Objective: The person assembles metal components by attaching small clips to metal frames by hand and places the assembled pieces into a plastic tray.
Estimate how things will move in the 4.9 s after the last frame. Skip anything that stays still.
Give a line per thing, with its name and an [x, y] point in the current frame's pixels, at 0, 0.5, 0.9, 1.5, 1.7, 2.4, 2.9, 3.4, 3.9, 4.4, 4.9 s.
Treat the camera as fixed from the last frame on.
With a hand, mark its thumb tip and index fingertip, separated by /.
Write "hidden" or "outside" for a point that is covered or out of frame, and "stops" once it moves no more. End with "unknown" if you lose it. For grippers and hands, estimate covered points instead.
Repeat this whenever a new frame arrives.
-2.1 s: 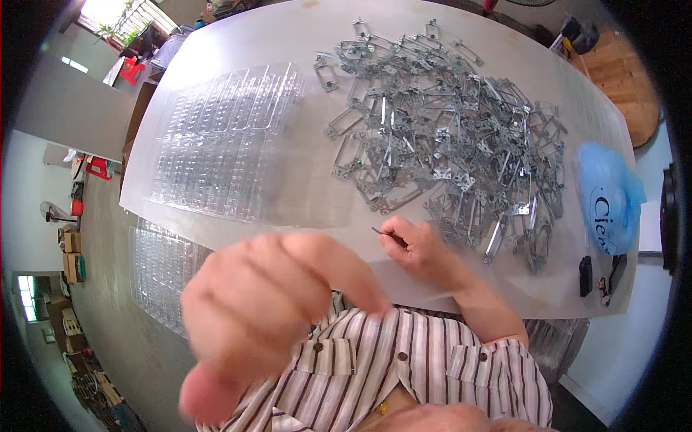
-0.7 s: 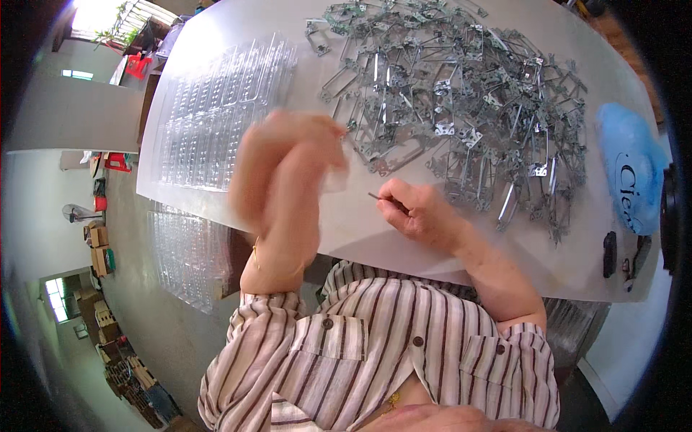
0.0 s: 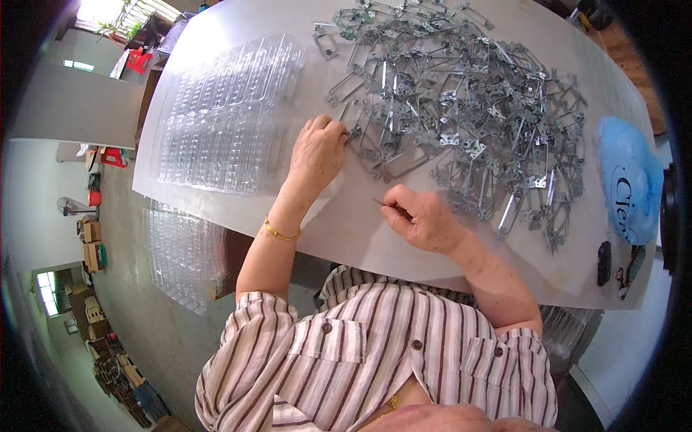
thin metal pin tool: [389, 206] [395, 201] [502, 127] [485, 135] [467, 142] [463, 148] [460, 149] [462, 157] [468, 161] [460, 165] [477, 147]
rectangular metal frame: [350, 119] [344, 141] [445, 139] [448, 152] [434, 159] [425, 154] [431, 155] [436, 160] [443, 165] [446, 173] [424, 159]
left hand: [343, 136]/[343, 131] [330, 139]/[336, 136] [413, 143]/[423, 144] [419, 119]/[443, 145] [428, 126]/[436, 159] [423, 129]/[417, 160] [432, 141]/[421, 171] [434, 155]/[420, 174] [441, 172]/[423, 177] [444, 192]/[424, 188] [423, 136]/[414, 166]
right hand: [389, 212]/[394, 205] [397, 208]/[400, 199] [499, 141]/[495, 129] [485, 146]/[485, 136] [468, 152]/[471, 145] [466, 156]/[467, 156] [463, 159]/[462, 163] [464, 166]/[465, 168] [463, 163]/[463, 156] [462, 170]/[463, 179] [485, 154]/[481, 158]

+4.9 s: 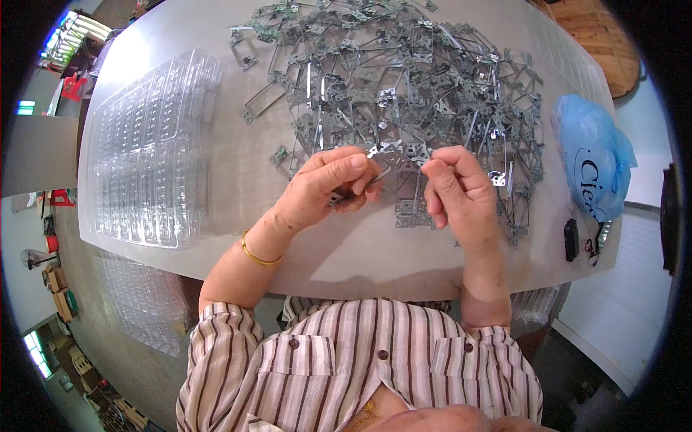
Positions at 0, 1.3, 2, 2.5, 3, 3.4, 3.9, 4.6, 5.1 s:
thin metal pin tool: [426, 158] [412, 188] [421, 172] [408, 170] [410, 169] [399, 176] [420, 158] [411, 172] [401, 177]
rectangular metal frame: [365, 179] [389, 186] [376, 185] [385, 173] [383, 168] [385, 180] [379, 163] [368, 174] [383, 176]
left hand: [361, 155]/[355, 190] [385, 192]/[374, 209] [369, 164]/[361, 198] [374, 169]/[366, 199] [379, 174]/[373, 196] [382, 175]/[379, 195] [372, 202]/[385, 130] [360, 160]/[390, 175] [374, 167]/[387, 192]
right hand: [436, 166]/[431, 168] [422, 170]/[404, 177] [444, 169]/[444, 164] [408, 179]/[417, 174] [416, 183]/[413, 185] [407, 189]/[410, 183] [428, 170]/[417, 160] [421, 180]/[413, 184] [413, 188]/[409, 191]

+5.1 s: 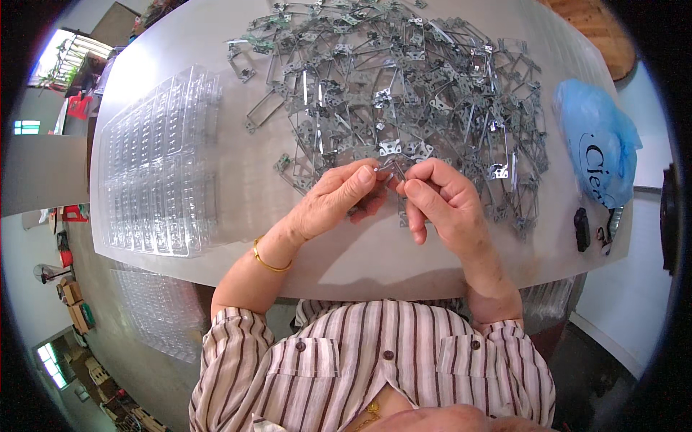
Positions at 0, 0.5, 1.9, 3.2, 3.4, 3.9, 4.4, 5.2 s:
thin metal pin tool: [400, 176] [399, 177] [417, 160] [407, 190] [414, 203] [432, 170] [403, 177] hidden
rectangular metal frame: [382, 176] [384, 177] [376, 181] [391, 187] [396, 201] [380, 188] [379, 182] [403, 184]
left hand: [371, 168]/[388, 191] [377, 173]/[385, 191] [373, 172]/[387, 191] [387, 196]/[389, 192] [394, 212]/[390, 203] [379, 182]/[395, 205] [368, 165]/[395, 191] [397, 201]/[387, 187]
right hand: [412, 186]/[409, 190] [410, 189]/[409, 193] [427, 169]/[419, 169] [416, 173]/[404, 181] [412, 181]/[409, 194] [450, 165]/[449, 163] [409, 187]/[420, 180] [417, 190]/[412, 200]

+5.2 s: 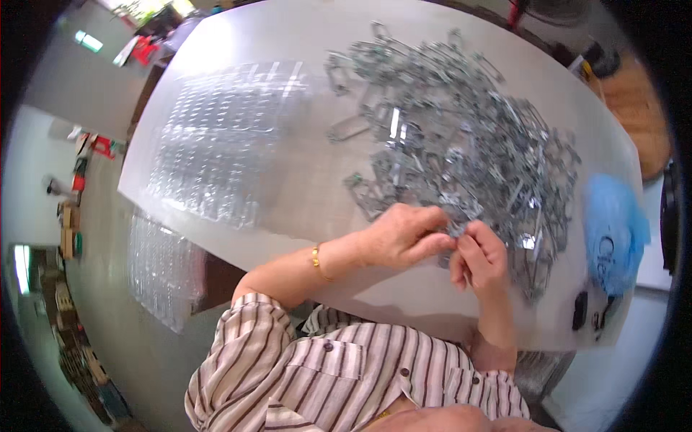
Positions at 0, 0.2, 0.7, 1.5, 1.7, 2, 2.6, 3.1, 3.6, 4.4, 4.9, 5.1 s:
thin metal pin tool: hidden hidden hidden [488, 228] [462, 239] [424, 254] [357, 277] [360, 273] [361, 271] [345, 276] [354, 298] [361, 302]
rectangular metal frame: [451, 229] [447, 212] [457, 233] [459, 217] [468, 199] [314, 115] [152, 155] [159, 154] [167, 158] hidden hidden hidden
left hand: [443, 242]/[435, 228] [445, 229]/[438, 216] [449, 247]/[448, 216] [433, 213]/[435, 208] [439, 199]/[438, 194] [293, 124]/[291, 124] [142, 162]/[144, 165] [150, 161]/[150, 163] [157, 164]/[155, 166] [160, 141]/[158, 138] [370, 204]/[380, 197] [403, 204]/[411, 200]
right hand: [461, 236]/[454, 244] [486, 223]/[479, 227] [470, 224]/[467, 229] [500, 221]/[495, 217] [521, 223]/[513, 218] [432, 244]/[430, 245] [365, 281]/[369, 276] [366, 279]/[369, 275] [366, 278]/[370, 273] [357, 280]/[359, 275] [367, 300]/[371, 293] [377, 305]/[379, 298]

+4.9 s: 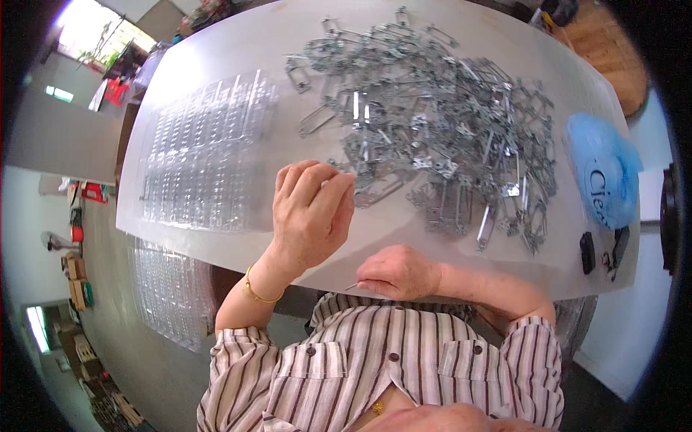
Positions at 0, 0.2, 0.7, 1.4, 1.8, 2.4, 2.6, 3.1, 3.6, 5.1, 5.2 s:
thin metal pin tool: [353, 286] [360, 288] hidden hidden [360, 290] [466, 161] [460, 159] [444, 169] [454, 170] [450, 177] [449, 178]
rectangular metal frame: hidden hidden hidden hidden [430, 132] [431, 163] [432, 170] [425, 183] [418, 177] [428, 186] [429, 187]
left hand: [345, 188]/[352, 180] [379, 182]/[385, 176] [417, 148]/[420, 144] [419, 138]/[434, 132] [427, 142]/[433, 135] [395, 175]/[402, 169] [403, 182]/[411, 177] [402, 166]/[419, 189] [407, 169]/[407, 193] [419, 196]/[415, 209] [421, 201]/[412, 213]
right hand: [366, 285]/[368, 278] [376, 289]/[378, 281] [371, 294]/[371, 286] [369, 297]/[377, 283] [370, 296]/[376, 285] [473, 175]/[476, 170] [465, 168]/[462, 164] [452, 178]/[452, 174] [461, 176]/[461, 175] [452, 180]/[449, 171] [454, 179]/[445, 173]

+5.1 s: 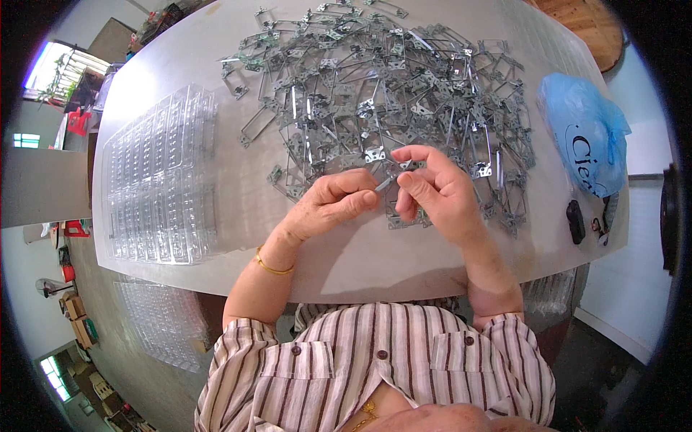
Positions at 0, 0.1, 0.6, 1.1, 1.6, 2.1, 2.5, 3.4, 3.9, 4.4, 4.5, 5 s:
thin metal pin tool: [404, 170] [404, 170] [411, 162] [397, 167] [396, 169] [400, 171] [408, 199] [402, 171] [398, 173] [399, 181] [393, 180] [404, 159]
rectangular metal frame: [382, 181] [383, 183] [384, 206] [361, 170] [365, 177] [372, 182] [381, 199] [372, 179] [381, 181] [381, 187] [378, 187] [366, 171]
left hand: [373, 195]/[372, 207] [375, 200]/[370, 211] [384, 223]/[377, 227] [341, 168]/[347, 193] [350, 178]/[351, 201] [360, 191]/[352, 213] [367, 206]/[354, 223] [355, 179]/[358, 211] [370, 186]/[371, 210] [365, 186]/[364, 195] [363, 185]/[366, 191] [340, 188]/[366, 143]
right hand: [407, 173]/[404, 161] [409, 172]/[400, 164] [415, 165]/[412, 174] [406, 175]/[402, 176] [404, 178]/[401, 180] [406, 174]/[403, 171] [407, 175]/[402, 186] [403, 178]/[413, 170] [402, 181]/[407, 182] [409, 183]/[413, 179] [401, 189]/[406, 183] [412, 170]/[401, 168]

